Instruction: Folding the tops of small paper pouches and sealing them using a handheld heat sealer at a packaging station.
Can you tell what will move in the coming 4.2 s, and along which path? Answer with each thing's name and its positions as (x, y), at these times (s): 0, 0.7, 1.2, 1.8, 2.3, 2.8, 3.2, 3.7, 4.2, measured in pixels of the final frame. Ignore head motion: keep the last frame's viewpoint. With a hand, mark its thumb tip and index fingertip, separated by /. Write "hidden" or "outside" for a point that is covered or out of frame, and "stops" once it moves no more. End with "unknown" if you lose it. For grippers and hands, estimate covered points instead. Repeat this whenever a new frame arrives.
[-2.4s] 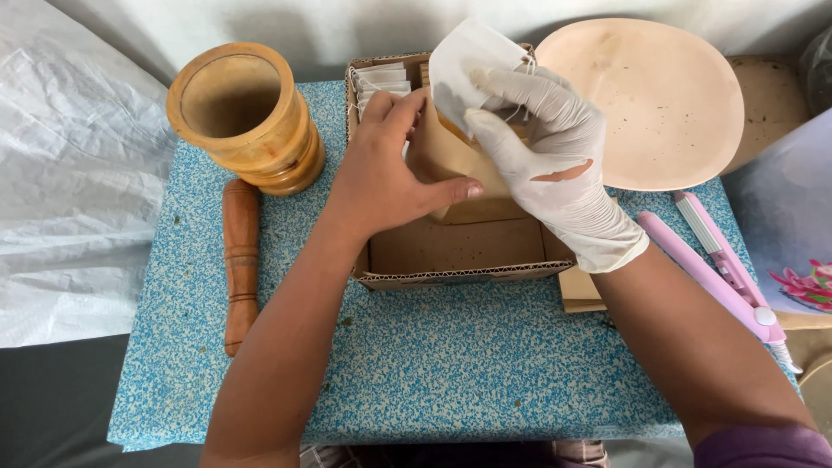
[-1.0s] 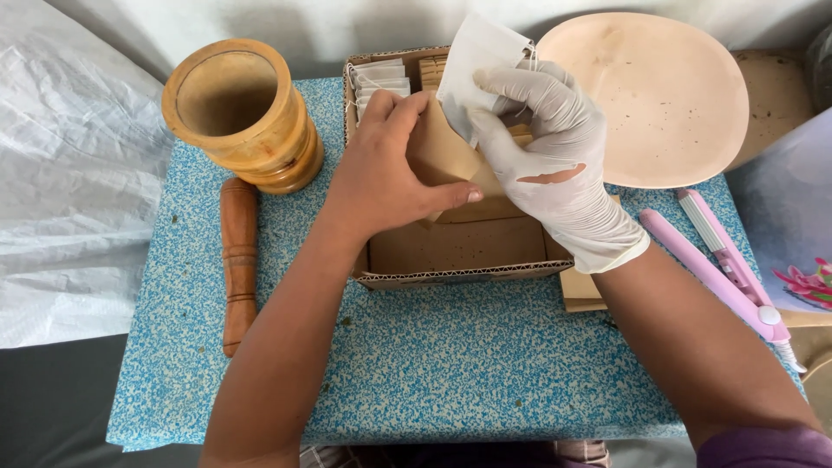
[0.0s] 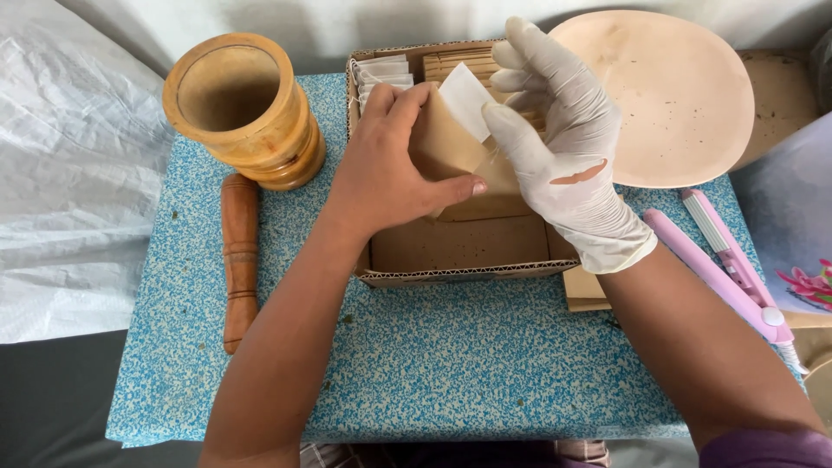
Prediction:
white tea bag with string: (468, 100) (465, 110) (460, 113) (458, 115) (461, 118) (488, 93) hidden hidden hidden
brown paper pouch: (446, 143) (444, 142) (444, 142) (442, 140) (438, 131) (448, 115) (455, 118) (465, 109) (470, 96)
left hand: (483, 189)/(433, 92) (482, 188)/(431, 91) (481, 188)/(432, 91) (480, 189)/(431, 91) (464, 161)/(432, 75) (451, 167)/(424, 70) (458, 171)/(433, 86) (453, 156)/(424, 94) (437, 133)/(427, 81)
right hand: (493, 109)/(523, 31) (497, 110)/(498, 53) (487, 119)/(482, 64) (486, 120)/(484, 59) (454, 137)/(470, 73) (473, 121)/(502, 42) (463, 134)/(504, 31) (477, 119)/outside (489, 99)/outside

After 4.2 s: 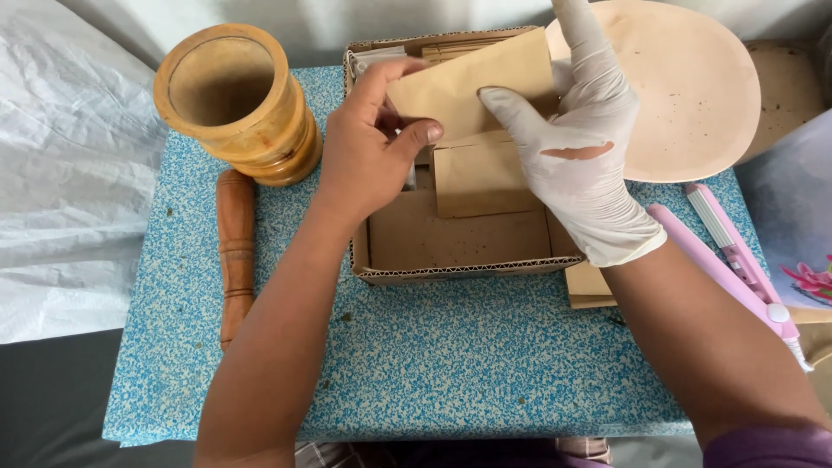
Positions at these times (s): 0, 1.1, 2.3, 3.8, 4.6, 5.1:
brown paper pouch: (471, 88) (472, 98) (448, 107) (426, 111) (435, 123) (432, 127)
left hand: (436, 127)/(425, 73) (458, 171)/(449, 58) (456, 152)/(426, 67) (456, 144)/(403, 44) (472, 174)/(421, 70) (461, 170)/(420, 71)
right hand: (490, 92)/outside (464, 113)/outside (456, 134)/(507, 8) (464, 131)/(483, 34) (475, 110)/(492, 31) (462, 134)/(473, 47)

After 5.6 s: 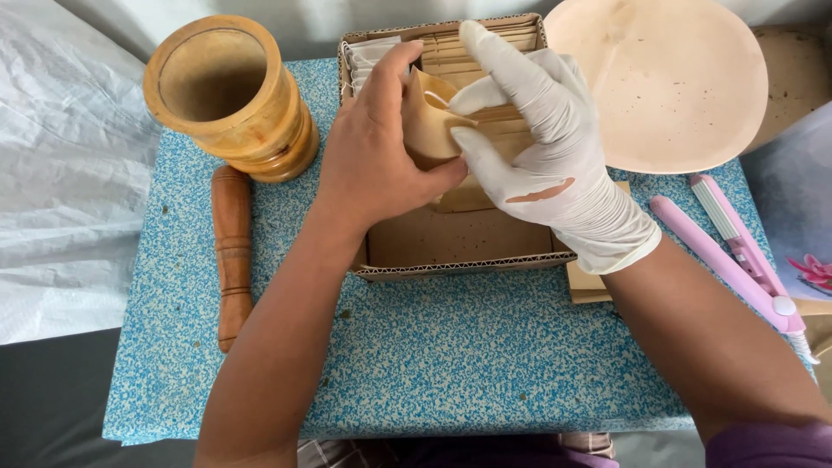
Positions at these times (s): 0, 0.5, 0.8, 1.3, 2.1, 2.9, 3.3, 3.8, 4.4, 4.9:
brown paper pouch: (432, 122) (440, 129) (437, 130) (437, 127) (434, 116) (455, 154) (449, 151) (460, 153) (463, 154) (459, 147)
left hand: (465, 161)/(416, 50) (465, 174)/(444, 68) (469, 168)/(448, 72) (464, 166)/(436, 72) (477, 163)/(427, 68) (454, 154)/(393, 166) (434, 151)/(394, 158) (429, 150)/(425, 108) (440, 138)/(433, 109) (433, 170)/(422, 107)
right hand: (465, 121)/(474, 34) (461, 146)/(457, 46) (461, 137)/(477, 22) (465, 141)/(452, 52) (471, 110)/(488, 16) (474, 114)/(478, 34) (471, 119)/(477, 32) (510, 130)/(479, 57) (481, 162)/(484, 108) (475, 158)/(475, 74)

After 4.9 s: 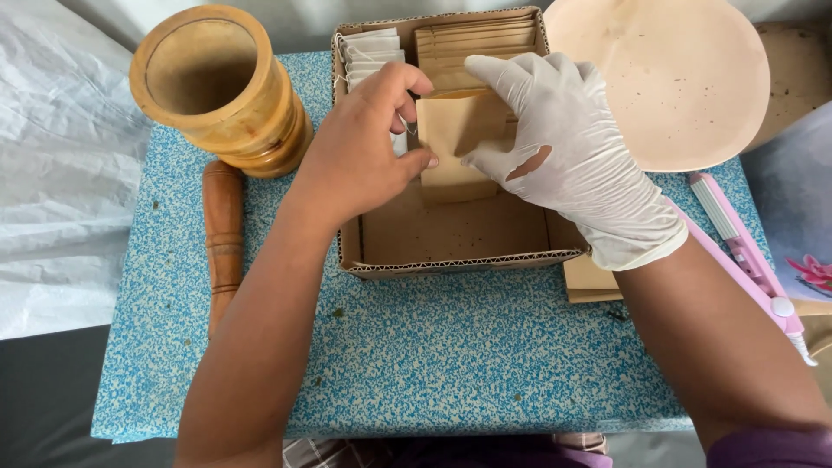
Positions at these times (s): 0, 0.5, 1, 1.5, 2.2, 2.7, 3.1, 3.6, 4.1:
brown paper pouch: (458, 140) (520, 139) (520, 139) (520, 139) (520, 139) (520, 139) (520, 139) (520, 139) (465, 154)
pink handheld heat sealer: (733, 257) (733, 257) (733, 257) (734, 243) (734, 225) (721, 236) (751, 208) (549, 110) (508, 76)
left hand: (431, 164)/(420, 99) (473, 164)/(440, 54) (489, 177)/(459, 58) (566, 184)/(538, 60) (673, 252)/(713, 198) (675, 245)/(712, 205) (685, 222)/(730, 157) (485, 155)/(484, 70) (442, 142)/(418, 130)
right hand: (474, 152)/(475, 65) (461, 161)/(453, 80) (488, 164)/(474, 60) (541, 157)/(545, 62) (725, 241)/(751, 191) (711, 241)/(732, 203) (758, 234)/(732, 164) (522, 144)/(500, 63) (496, 112)/(472, 33)

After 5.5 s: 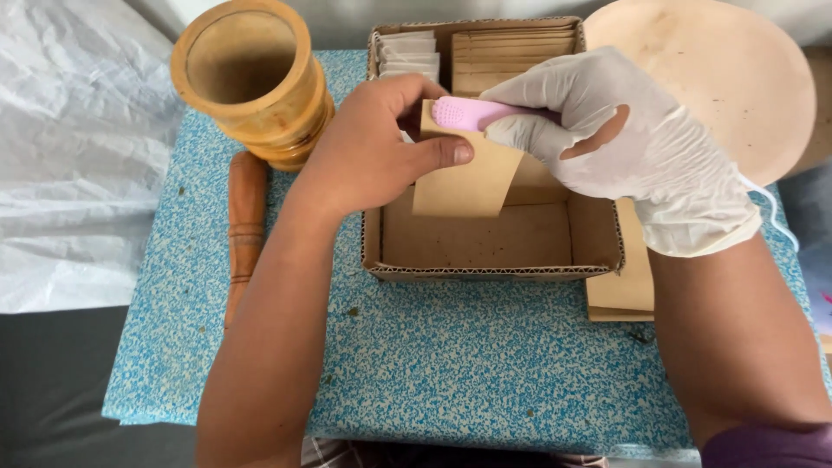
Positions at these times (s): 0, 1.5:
brown paper pouch: (465, 169) (489, 154)
left hand: (468, 152)/(451, 128) (487, 153)/(460, 121)
right hand: (491, 119)/(488, 127) (482, 109)/(501, 150)

